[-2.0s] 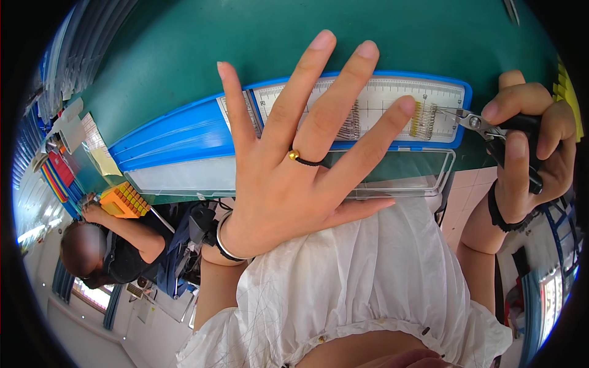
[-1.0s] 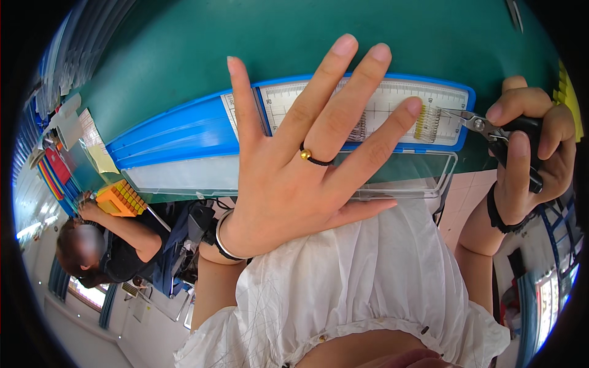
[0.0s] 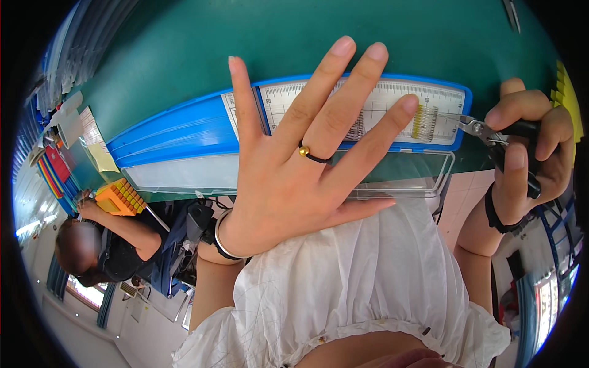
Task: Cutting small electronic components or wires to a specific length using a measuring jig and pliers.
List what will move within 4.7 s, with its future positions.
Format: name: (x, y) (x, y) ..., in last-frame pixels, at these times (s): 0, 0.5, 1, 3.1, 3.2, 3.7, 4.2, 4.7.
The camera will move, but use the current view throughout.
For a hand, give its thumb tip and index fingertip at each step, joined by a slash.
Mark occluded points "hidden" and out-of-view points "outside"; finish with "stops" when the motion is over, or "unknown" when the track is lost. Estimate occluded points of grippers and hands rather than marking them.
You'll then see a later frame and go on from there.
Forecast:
black-handled pliers: (502, 139) (519, 152) hidden hidden (527, 331) (318, 336) (267, 305) (255, 303)
left hand: (380, 196)/(397, 110) (383, 205)/(405, 118) (339, 192)/(316, 101) (442, 277)/(455, 278) (379, 268)/(385, 282) (110, 169)/(102, 178) (111, 158)/(106, 165) (112, 158)/(111, 169)
right hand: (513, 144)/(537, 147) (535, 161)/(552, 154) unknown

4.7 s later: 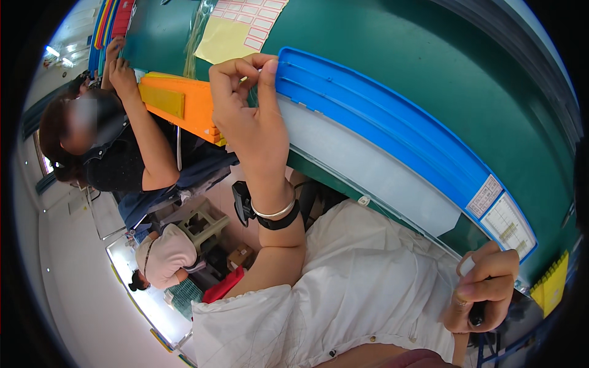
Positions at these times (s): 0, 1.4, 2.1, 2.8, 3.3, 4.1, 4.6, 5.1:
black-handled pliers: (477, 313) (476, 310) (478, 311) (493, 312) (493, 308) (492, 304) (523, 283) (546, 270)
left hand: (270, 61)/(255, 70) (268, 61)/(256, 71) (269, 61)/(255, 76) (270, 61)/(242, 49) (279, 61)/(239, 49) (283, 61)/(250, 55) (357, 98)/(350, 60) (492, 200)/(528, 182)
right hand: (450, 292)/(462, 291) (452, 288)/(460, 292) (452, 293)/(462, 291) (493, 314)/(495, 303) (486, 305)/(490, 301) (489, 301)/(493, 295) (515, 257)/(521, 257) (546, 241)/(550, 241)

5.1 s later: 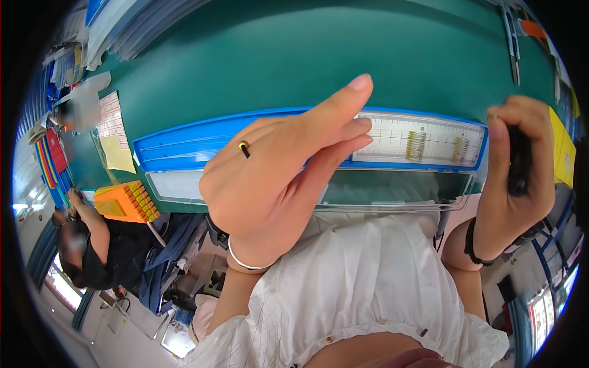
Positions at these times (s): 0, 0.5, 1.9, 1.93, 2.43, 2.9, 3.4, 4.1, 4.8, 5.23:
black-handled pliers: (518, 161) (549, 208) (479, 155) (480, 156) (476, 156) (471, 154) (480, 153) (517, 167) (513, 161) (514, 159)
fishing hook with yellow binding and line: hidden (427, 86) (427, 86) (427, 86) (427, 86) (427, 86) (427, 86) (470, 149) hidden hidden
fishing hook with yellow binding and line: hidden (409, 126) (420, 138) (421, 139) (418, 140) (414, 139) (416, 135) hidden hidden hidden
left hand: (338, 136)/(346, 81) (385, 127)/(382, 65) (394, 226)/(390, 149) (395, 227)/(391, 149) (395, 230)/(390, 151) (390, 223)/(385, 147) (386, 174)/(362, 125) (439, 142)/(445, 140) (468, 159)/(457, 155) (469, 180)/(462, 152)

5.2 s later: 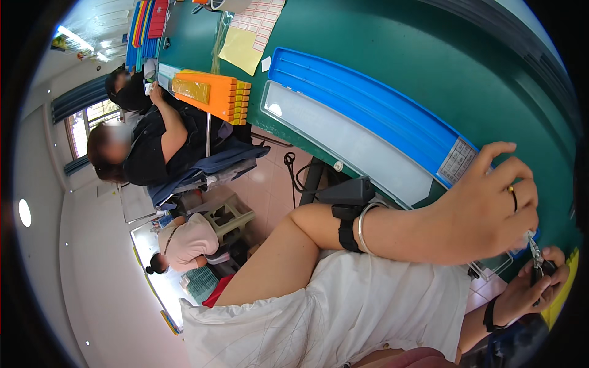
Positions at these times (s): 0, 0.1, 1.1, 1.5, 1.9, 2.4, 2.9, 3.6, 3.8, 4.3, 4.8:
left hand: (513, 252)/(523, 225) (503, 269)/(529, 233) (453, 254)/(513, 225) (456, 252)/(513, 224) (457, 253)/(508, 225) (463, 252)/(512, 224) (461, 254)/(509, 226) (459, 251)/(507, 227) (460, 252)/(508, 227) (459, 252)/(510, 219) (452, 249)/(509, 214)
right hand: (547, 281)/(546, 275) (549, 283)/(547, 276) (543, 259)/(554, 266) (547, 265)/(554, 269) (548, 264)/(553, 273) (548, 261)/(553, 273) (549, 263)/(555, 275) (546, 264)/(551, 274) (547, 261)/(554, 271) (542, 261)/(550, 273) unknown

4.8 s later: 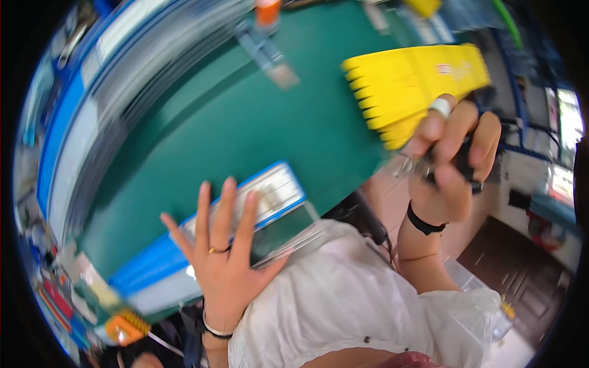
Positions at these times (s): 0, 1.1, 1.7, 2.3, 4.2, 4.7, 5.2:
black-handled pliers: (446, 166) hidden (438, 343) (540, 188) hidden hidden hidden
thin fishing line with hooks: hidden hidden hidden hidden hidden (420, 293) (258, 313)
left hand: (279, 253)/(252, 194) (281, 242)/(253, 189) (400, 312)/(432, 272) (354, 276)/(359, 273) (386, 226)/(398, 208) (423, 283)/(428, 243) (213, 334)/(217, 327)
right hand: (454, 172)/(476, 150) (484, 83)/(484, 78) (409, 319)/(408, 328) (564, 185)/(558, 157) unknown

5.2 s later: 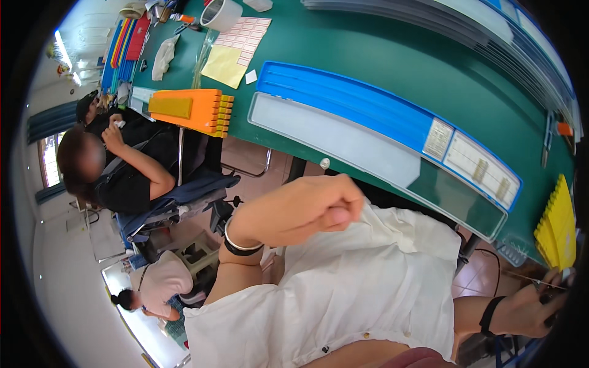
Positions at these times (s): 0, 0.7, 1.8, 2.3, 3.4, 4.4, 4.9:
black-handled pliers: hidden (524, 238) (511, 231) (514, 248) (528, 310) (543, 283) (472, 267)
thin fishing line with hooks: (442, 248) (361, 115) (408, 113) (413, 122) hidden (473, 166) hidden
left hand: (349, 222)/(344, 219) (256, 87)/(267, 82) (284, 87)/(279, 87) (274, 83)/(272, 83) (413, 256)/(414, 243) (294, 111)/(306, 109) (264, 79)/(262, 81)

